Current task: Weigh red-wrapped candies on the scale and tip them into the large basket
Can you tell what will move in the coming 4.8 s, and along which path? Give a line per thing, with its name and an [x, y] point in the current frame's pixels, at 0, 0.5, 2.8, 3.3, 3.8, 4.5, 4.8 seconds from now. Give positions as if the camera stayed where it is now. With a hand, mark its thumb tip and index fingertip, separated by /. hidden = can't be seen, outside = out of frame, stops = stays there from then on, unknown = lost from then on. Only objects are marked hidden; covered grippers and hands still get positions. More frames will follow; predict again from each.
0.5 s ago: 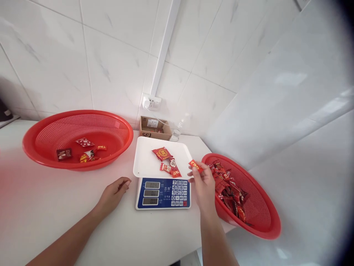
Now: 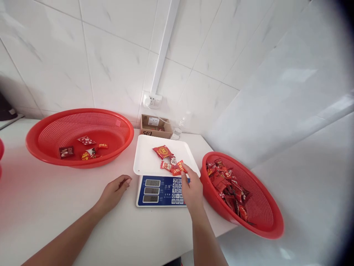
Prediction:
red plastic mesh basket: [80, 137] [80, 137] hidden hidden outside stops
red plastic mesh basket: hidden hidden [24, 141] [24, 141] [92, 141] stops
dark red candy with white logo: [173, 160] [173, 160] [173, 160] [173, 160] [173, 160] [161, 147] [157, 142]
small orange-red candy: [181, 166] [167, 162] [167, 162] [167, 162] [167, 162] [161, 143] [159, 136]
red candy with yellow lettering: [175, 171] [175, 171] [175, 171] [175, 171] [175, 171] [180, 171] [182, 165]
right hand: [183, 171]/[180, 163] [196, 180]/[195, 175] unknown

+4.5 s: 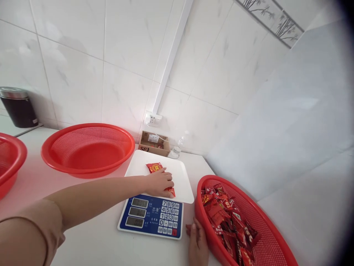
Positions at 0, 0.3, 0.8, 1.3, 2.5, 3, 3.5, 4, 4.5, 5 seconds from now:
dark red candy with white logo: [156, 166] [152, 160] [145, 149] hidden hidden [97, 156] stops
small orange-red candy: [156, 160] [155, 152] [152, 138] hidden hidden hidden hidden hidden hidden hidden
red candy with yellow lettering: [172, 192] [176, 186] hidden hidden hidden hidden [99, 163] stops
red packet with white pattern: hidden hidden hidden hidden hidden [224, 229] [210, 197] [144, 172] stops
dark red wrapped candy: hidden hidden hidden hidden hidden hidden [221, 187] [163, 173] [159, 177] [159, 178]
left hand: [174, 200]/[173, 189] [176, 191]/[175, 184] [153, 145]/[148, 141] [139, 156]/[140, 146] unknown
right hand: [194, 224]/[193, 219] [195, 223]/[193, 219] [195, 223]/[193, 219] [196, 224]/[193, 219] [219, 229]/[215, 218] [231, 244]/[227, 226] [213, 185]/[215, 183] [162, 170]/[166, 163] [173, 172]/[174, 166] [155, 167]/[156, 168]

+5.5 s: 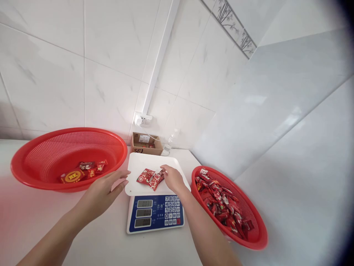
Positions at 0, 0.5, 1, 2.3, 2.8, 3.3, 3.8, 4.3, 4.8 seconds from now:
small red candy with white print: hidden hidden hidden hidden hidden [241, 199] [170, 167] [168, 162] [165, 170]
right hand: [164, 173]/[159, 170] [164, 181]/[159, 172] [147, 179]/[146, 171] [240, 199]/[233, 191] [224, 218]/[225, 201] [240, 203]/[235, 197] [166, 170]/[165, 164] [163, 164]/[163, 158] [164, 173]/[160, 164]

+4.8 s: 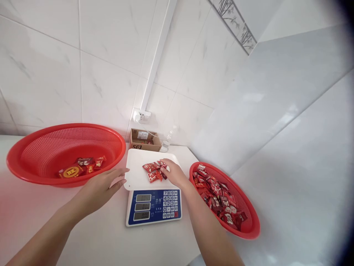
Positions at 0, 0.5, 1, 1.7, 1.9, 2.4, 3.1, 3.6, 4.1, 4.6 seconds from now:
small red candy with white print: [164, 166] [169, 179] [169, 182] stops
slim red wrapped candy: hidden hidden hidden hidden hidden hidden [238, 198] [175, 172] [201, 187] [195, 190]
right hand: [163, 168]/[158, 160] [168, 183]/[168, 174] [193, 191]/[194, 185] [192, 192]/[189, 187] [192, 192]/[188, 187] [213, 192]/[211, 191] [232, 196]/[232, 194] [176, 172]/[172, 169] [197, 182]/[195, 179] [195, 188]/[195, 183]

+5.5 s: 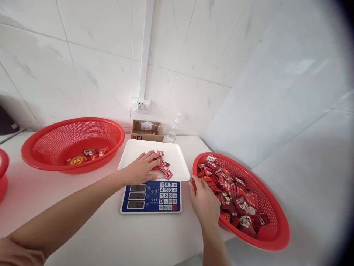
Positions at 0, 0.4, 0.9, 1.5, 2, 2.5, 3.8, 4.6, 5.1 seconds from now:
left hand: [160, 176]/[162, 166] [110, 158]/[109, 142] [37, 149]/[20, 143] [57, 133]/[51, 132] [153, 171]/[155, 164] [149, 166]/[145, 161] [168, 171]/[167, 156] [169, 171]/[167, 156] [166, 172]/[165, 160]

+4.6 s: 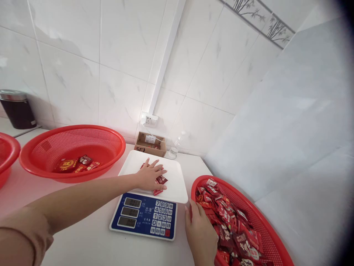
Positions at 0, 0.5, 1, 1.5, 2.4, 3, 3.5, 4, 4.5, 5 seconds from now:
red wrapped candy: hidden hidden hidden hidden [158, 171] [158, 171] [162, 168] [166, 172] [117, 231] [121, 237]
left hand: [167, 189]/[167, 173] [163, 190]/[164, 177] [160, 174]/[161, 169] [162, 183]/[163, 178] [110, 218]/[107, 232] unknown
right hand: [189, 208]/[190, 202] [189, 208]/[190, 201] [189, 209]/[190, 202] [188, 209]/[190, 202] [189, 208]/[191, 202] [169, 179]/[169, 173] [162, 168]/[159, 163] [168, 167]/[168, 166] [127, 219]/[122, 216] [129, 224]/[126, 236]

